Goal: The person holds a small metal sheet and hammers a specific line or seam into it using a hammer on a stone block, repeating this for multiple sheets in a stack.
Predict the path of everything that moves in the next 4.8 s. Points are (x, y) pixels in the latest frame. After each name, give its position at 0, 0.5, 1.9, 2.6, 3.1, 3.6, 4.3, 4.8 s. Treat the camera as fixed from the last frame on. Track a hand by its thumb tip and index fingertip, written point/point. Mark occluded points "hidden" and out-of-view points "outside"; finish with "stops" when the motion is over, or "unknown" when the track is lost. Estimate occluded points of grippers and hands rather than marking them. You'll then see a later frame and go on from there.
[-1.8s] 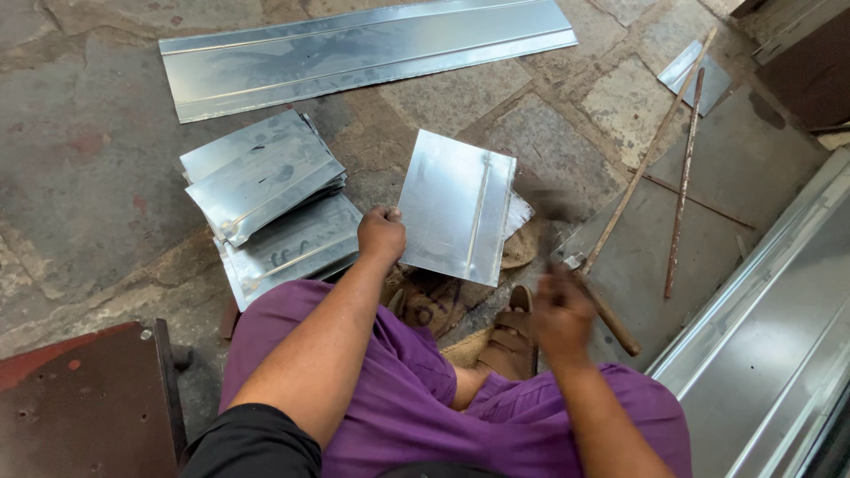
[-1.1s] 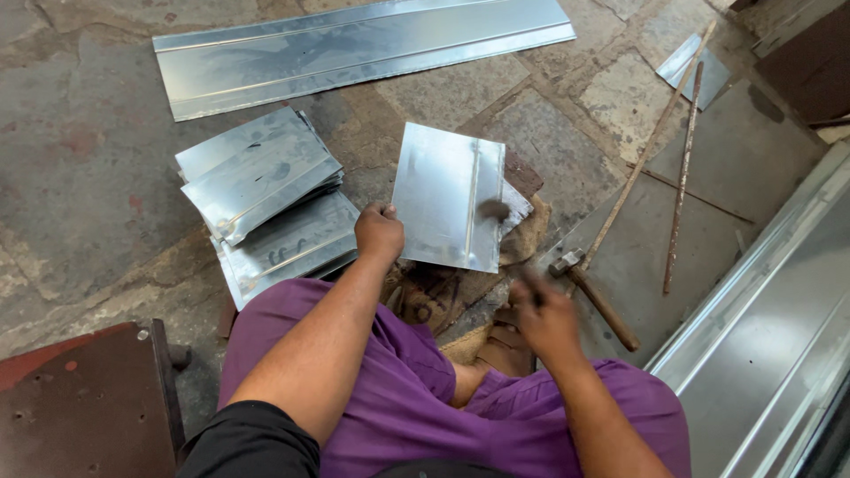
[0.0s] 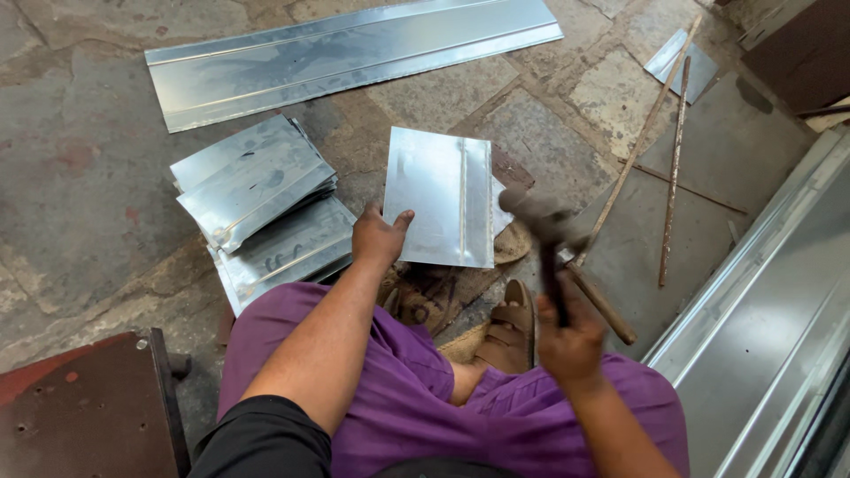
ball-peen hammer with metal handle: (547, 252) (547, 306) (568, 295) (620, 195) (720, 119) (602, 101) (695, 88) (545, 148)
small seamed metal sheet: (440, 198) (434, 195) (419, 225) (438, 239) stops
left hand: (411, 211)/(385, 208) (400, 210)/(388, 208) (367, 230)/(358, 226) (414, 239)/(376, 227) (413, 237)/(376, 228) (413, 236)/(375, 226) stops
right hand: (536, 298)/(542, 276) (546, 311)/(540, 323) (553, 325)/(564, 310) (570, 226)/(571, 222) (628, 194)/(651, 174) (585, 177)/(602, 154) (633, 179)/(656, 156) (551, 210)/(568, 185)

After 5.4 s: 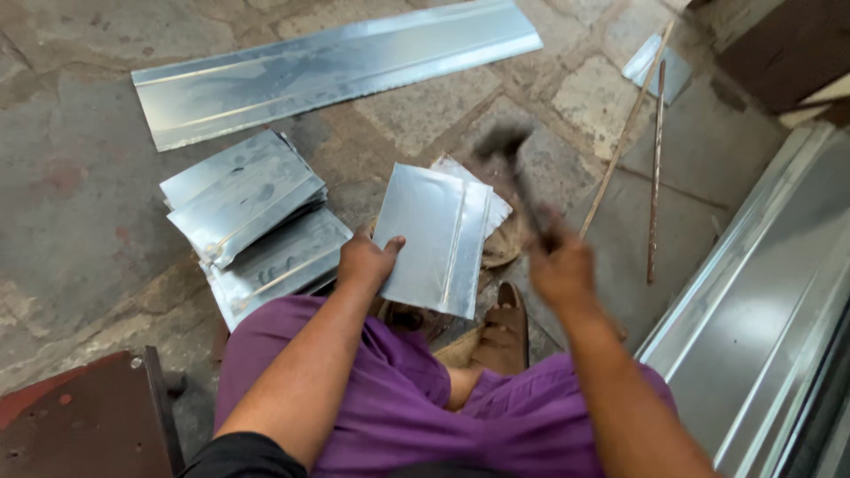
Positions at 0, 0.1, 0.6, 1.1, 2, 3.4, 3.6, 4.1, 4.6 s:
ball-peen hammer with metal handle: (519, 183) (584, 127) (504, 219) (611, 213) (511, 223) (497, 232) (660, 135) (516, 224) (505, 251)
small seamed metal sheet: (430, 240) (430, 241) (431, 238) (434, 235) (435, 232) (428, 223) stops
left hand: (402, 239)/(369, 231) (400, 238)/(371, 231) (399, 240)/(373, 245) (394, 239)/(382, 243) (394, 236)/(382, 240) (397, 239)/(369, 234) stops
right hand: (527, 238)/(538, 208) (573, 198)/(600, 176) (511, 259)/(522, 231) (560, 244)/(555, 253) (517, 262)/(533, 239) (511, 275)/(524, 251) (618, 230)/(623, 216) (524, 273)/(534, 250) (511, 285)/(519, 266)

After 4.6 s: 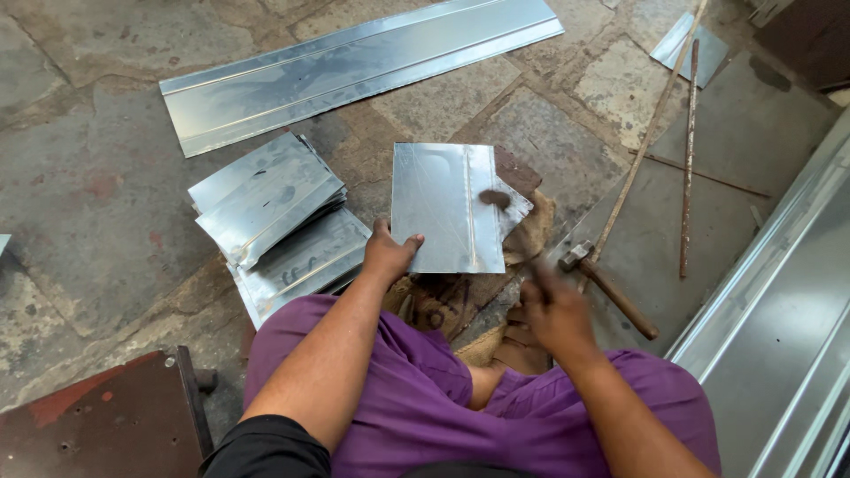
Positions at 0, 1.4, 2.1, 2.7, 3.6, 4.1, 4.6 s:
ball-peen hammer with metal handle: (521, 239) (508, 263) (510, 266) (501, 251) (483, 242) stops
small seamed metal sheet: (446, 208) (436, 206) (364, 232) outside stops
left hand: (419, 236)/(388, 225) (406, 228)/(375, 219) (313, 239)/(320, 237) outside outside outside outside
right hand: (528, 274)/(535, 254) (519, 303)/(529, 278) (507, 293)/(505, 266) (501, 285)/(502, 263) (491, 285)/(489, 274) stops

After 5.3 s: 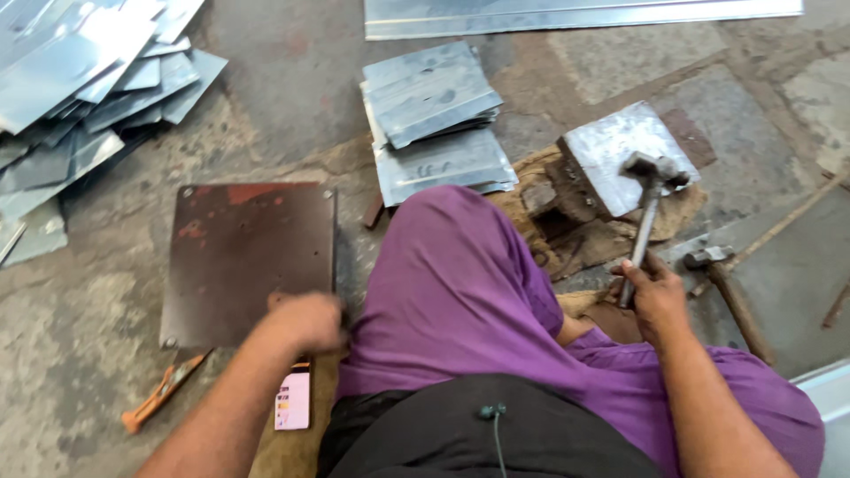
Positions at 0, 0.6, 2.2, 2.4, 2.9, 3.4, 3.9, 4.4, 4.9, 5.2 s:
ball-peen hammer with metal handle: (645, 219) (646, 215) outside outside outside outside outside (733, 214) outside outside
small seamed metal sheet with black marks: (432, 93) (438, 98) (479, 109) (504, 129) (550, 179) (661, 313) (671, 283) (539, 168) (562, 177) (570, 179)
left hand: (337, 340)/(334, 326) (417, 155)/(399, 137) (413, 66)/(403, 63) (431, 77)/(421, 72) (480, 118)/(462, 105) (712, 409)/(744, 425) (640, 234)/(596, 227) (522, 144)/(492, 145) (541, 154)/(513, 134) (549, 155)/(523, 136)
right hand: (625, 265)/(624, 253) (636, 258)/(653, 240) outside outside/(848, 358) outside/(750, 331) (758, 306)/(681, 280) (737, 304)/(706, 282) (662, 247)/(656, 242) (836, 229)/outside outside

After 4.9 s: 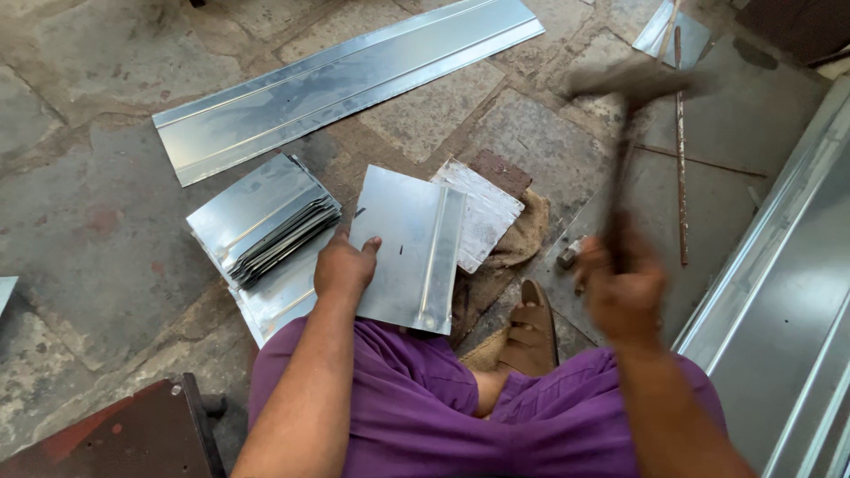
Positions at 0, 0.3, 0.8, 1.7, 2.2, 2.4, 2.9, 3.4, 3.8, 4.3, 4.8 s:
ball-peen hammer with metal handle: (622, 159) (729, 182) (614, 111) (751, 161) (682, 110) (814, 152) (568, 165) (515, 228) (771, 184) (612, 169) (538, 235)
small seamed metal sheet with black marks: (408, 250) (413, 250) (417, 252) (417, 249) (418, 247) (419, 245) (421, 246) (415, 236) (420, 237) (411, 232) (421, 228)
left hand: (378, 241)/(349, 231) (383, 240)/(357, 230) (387, 243)/(358, 229) (390, 238)/(360, 223) (388, 239)/(360, 225) (388, 238)/(364, 221) (386, 235)/(364, 218) (380, 234)/(359, 217) (383, 239)/(361, 217) (378, 239)/(356, 217) (392, 237)/(372, 215)
right hand: (590, 241)/(596, 220) (757, 188)/(743, 176) (605, 179)/(616, 160) (739, 177)/(713, 181) (620, 196)/(631, 183) (770, 177)/(740, 180) (555, 221)/(570, 195) (524, 250)/(531, 227) (771, 181)/(724, 193) (571, 223)/(575, 222) (525, 255)/(531, 245)

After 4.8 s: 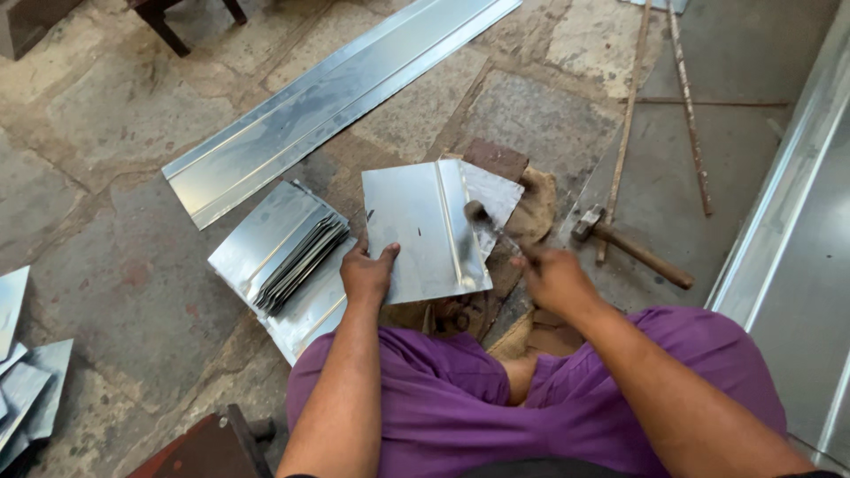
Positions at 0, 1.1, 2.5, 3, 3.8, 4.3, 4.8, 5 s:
ball-peen hammer with metal handle: (502, 236) (734, 210) (731, 228) (591, 161) (566, 274) (570, 273) (572, 276) (572, 282)
left hand: (397, 246)/(374, 227) (386, 245)/(368, 232) (386, 243)/(366, 231) (381, 241)/(366, 230) (387, 240)/(376, 241) (379, 239)/(374, 239) (374, 229)/(365, 214) (368, 237)/(363, 250)
right hand: (525, 243)/(530, 231) (790, 178)/(739, 193) (752, 229)/(720, 223) (606, 222)/(601, 203) (558, 275)/(561, 286) (558, 264)/(565, 282) (559, 264)/(561, 282) (557, 267)/(559, 286)

